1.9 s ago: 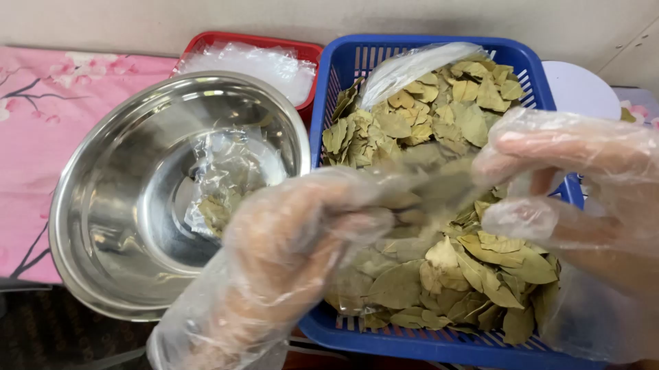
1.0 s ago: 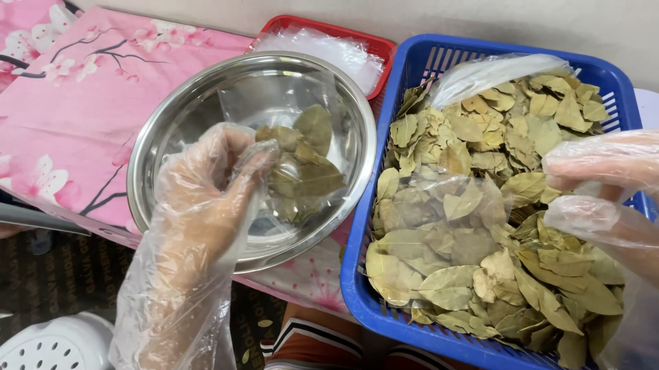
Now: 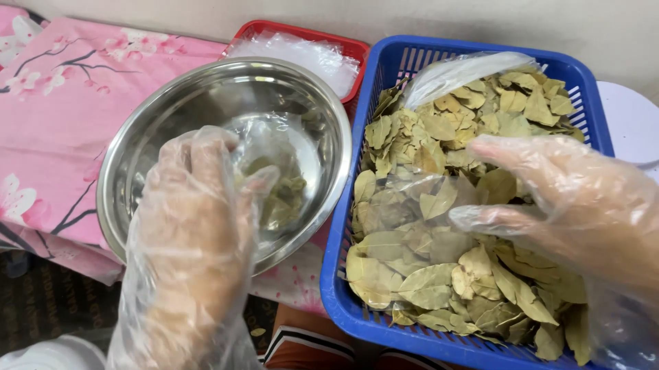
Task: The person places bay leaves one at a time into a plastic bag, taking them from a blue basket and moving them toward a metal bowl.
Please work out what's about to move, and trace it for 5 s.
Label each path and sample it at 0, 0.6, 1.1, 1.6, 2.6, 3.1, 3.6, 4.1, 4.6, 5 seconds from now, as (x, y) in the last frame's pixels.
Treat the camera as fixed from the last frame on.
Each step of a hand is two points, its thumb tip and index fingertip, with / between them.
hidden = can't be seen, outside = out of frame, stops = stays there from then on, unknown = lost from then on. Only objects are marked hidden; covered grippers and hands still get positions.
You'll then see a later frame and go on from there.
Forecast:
small clear plastic bag: (417, 221) (437, 217) (454, 227) (462, 235) (486, 237) (499, 226) (513, 266) (494, 259) (492, 275) (490, 275)
left hand: (273, 173)/(246, 129) (406, 206)/(392, 174) (428, 210)/(429, 165) (418, 213)/(448, 201) (467, 236)/(558, 218) (470, 184)/(486, 182) (529, 253)/(534, 245) (423, 226)/(496, 224) (472, 218)/(497, 221) (482, 221)/(495, 214)
right hand: (477, 216)/(471, 137) (498, 187)/(496, 173) (517, 209)/(527, 201) (512, 266)/(531, 225) (513, 216)/(565, 233) (494, 243)/(512, 165) (571, 266)/(567, 233) (561, 220)/(544, 164) (523, 234)/(517, 187) (515, 241)/(525, 212)

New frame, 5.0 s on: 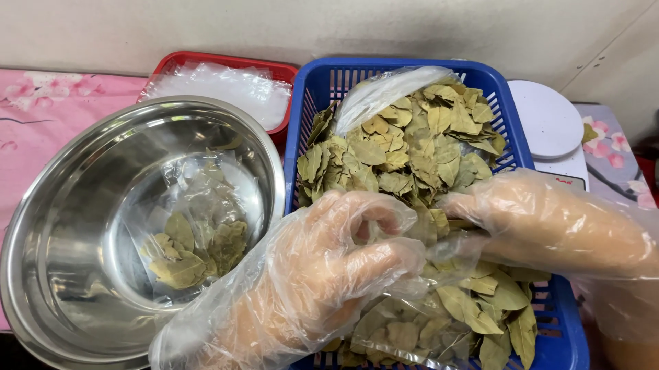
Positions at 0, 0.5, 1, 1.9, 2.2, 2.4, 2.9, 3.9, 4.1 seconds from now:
small clear plastic bag: (422, 308) (423, 308) (414, 305) (402, 303) (397, 306) (385, 312) (394, 307) stops
small bunch of dried bay leaves: (453, 221) (518, 159) (460, 217) (426, 235) hidden hidden hidden hidden hidden
few dried bay leaves: hidden hidden hidden hidden hidden hidden hidden (455, 237) (469, 209)
left hand: (403, 261)/(412, 255) (396, 251)/(415, 254) (397, 256)/(414, 254) (407, 263)/(411, 257) (402, 270)/(413, 255) (391, 262)/(412, 255) (395, 262)/(402, 239) (387, 260)/(397, 243) (394, 262)/(399, 241)
right hand: (456, 250)/(461, 221) (505, 171)/(502, 141) (446, 238)/(440, 220) (457, 244)/(443, 240) (432, 253)/(445, 248) (454, 277)/(449, 266) (464, 254)/(442, 228) (487, 262)/(462, 231) (474, 208)/(445, 203)

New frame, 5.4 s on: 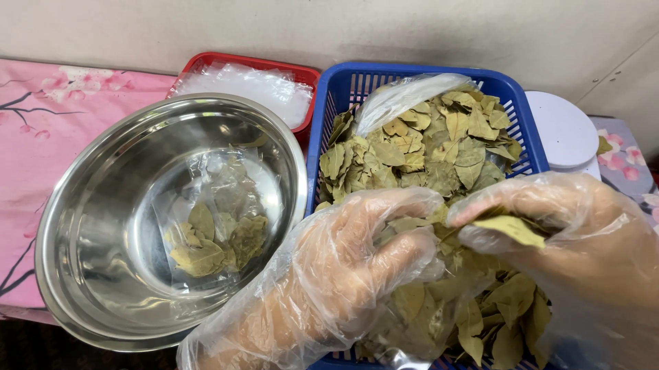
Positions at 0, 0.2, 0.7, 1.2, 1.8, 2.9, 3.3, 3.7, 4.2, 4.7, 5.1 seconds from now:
small clear plastic bag: (417, 298) (415, 298) (414, 300) (413, 300) (413, 296) (412, 299) (407, 299) (400, 299) (416, 297) stops
few dried bay leaves: (502, 228) (521, 206) (491, 206) (438, 223) hidden hidden hidden hidden hidden hidden hidden
dried bay leaf: hidden hidden hidden hidden (472, 224) (446, 245) hidden hidden hidden hidden hidden
olive green bay leaf: hidden hidden hidden hidden hidden hidden hidden hidden (451, 235) (483, 199) (475, 215)
left hand: (422, 262)/(423, 238) (423, 268)/(421, 235) (430, 268)/(425, 236) (427, 259)/(423, 238) (421, 263)/(422, 237) (409, 261)/(419, 215) (412, 257)/(420, 208) (409, 259)/(416, 208) (409, 259)/(416, 209) (404, 257)/(418, 215) (397, 256)/(418, 242)
right hand: (464, 233)/(458, 225) (477, 203)/(463, 195) (472, 204)/(486, 195) (474, 230)/(458, 233) (487, 250)/(475, 219) (455, 246)/(467, 240) (461, 242)/(413, 232) (450, 323)/(411, 281) (446, 230)/(473, 256) (497, 193)/(510, 214) (500, 239)/(494, 229)

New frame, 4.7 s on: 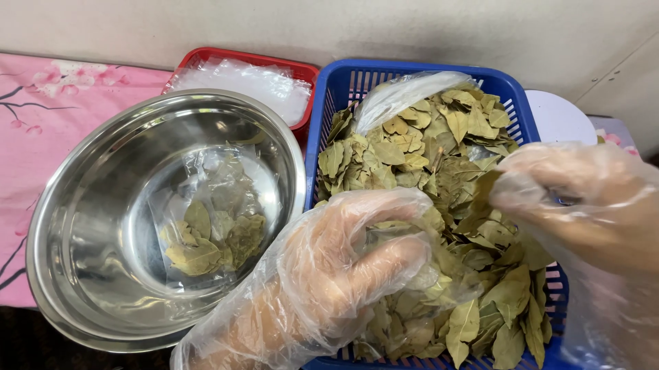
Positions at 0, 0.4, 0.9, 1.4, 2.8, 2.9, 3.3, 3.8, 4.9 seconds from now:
small clear plastic bag: (416, 293) (416, 293) (414, 296) (415, 296) (438, 234) (444, 239) (429, 243) (422, 226) (395, 253)
olive green bay leaf: (484, 197) (475, 214) (456, 226) (448, 245) hidden hidden hidden hidden hidden
left hand: (407, 255)/(420, 213) (400, 254)/(420, 240) (400, 256)/(408, 209) (404, 253)/(408, 208) (406, 239)/(393, 163) (411, 240)/(418, 198) (392, 225)/(396, 229) (385, 221)/(374, 231) (415, 265)/(407, 190)
right hand: (498, 192)/(510, 212) (501, 238)/(495, 228) (458, 246)/(443, 246) (480, 238)/(479, 255) (499, 195)/(492, 182) (500, 196)/(486, 173) (460, 219)/(443, 200) (467, 250)/(448, 165) (436, 267)/(434, 251)

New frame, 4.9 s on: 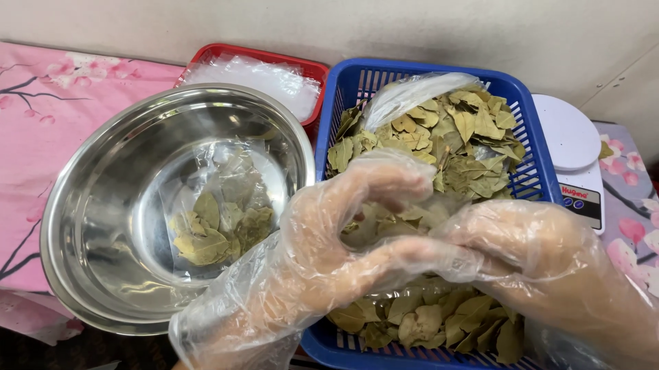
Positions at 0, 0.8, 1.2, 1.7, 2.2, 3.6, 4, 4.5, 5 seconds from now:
small clear plastic bag: (407, 247) (436, 248) (457, 282) (447, 287) (457, 238) (244, 207) (204, 217) (206, 228) (206, 228)
left hand: (431, 256)/(423, 184) (451, 253)/(448, 174) (461, 242)/(446, 243) (455, 241)/(444, 255) (434, 222)/(420, 201) (204, 194)/(188, 192) (187, 184)/(169, 198) (225, 210)/(213, 183) (342, 184)/(305, 126)
right hand: (445, 262)/(443, 247) (464, 261)/(474, 235) (493, 274)/(490, 259) (486, 281)/(478, 271) (501, 188)/(488, 216) (513, 176)/(513, 194) (478, 198)/(495, 225) (461, 222)/(456, 234) (454, 225)/(448, 173)

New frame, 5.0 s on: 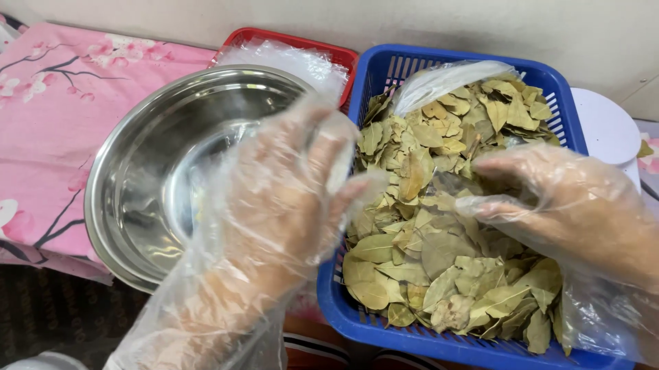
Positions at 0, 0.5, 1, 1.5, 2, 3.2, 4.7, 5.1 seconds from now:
small clear plastic bag: (461, 219) (453, 226) (458, 227) (453, 233) (461, 242) (468, 242) (453, 257) (462, 252)
small bunch of dried bay leaves: hidden hidden hidden hidden hidden hidden (483, 227) (503, 182)
left hand: (380, 158)/(359, 92) (432, 221)/(408, 187) (424, 214)/(413, 216) (457, 212)/(442, 134) (455, 219)/(476, 218) (471, 221)/(463, 209) (437, 230)/(459, 224) (414, 230)/(460, 220)
right hand: (484, 212)/(480, 161) (490, 215)/(497, 197) (508, 234)/(515, 203) (485, 230)/(500, 217) (481, 245)/(494, 230) (487, 238)/(486, 202) (466, 252)/(451, 224) (516, 191)/(515, 162)

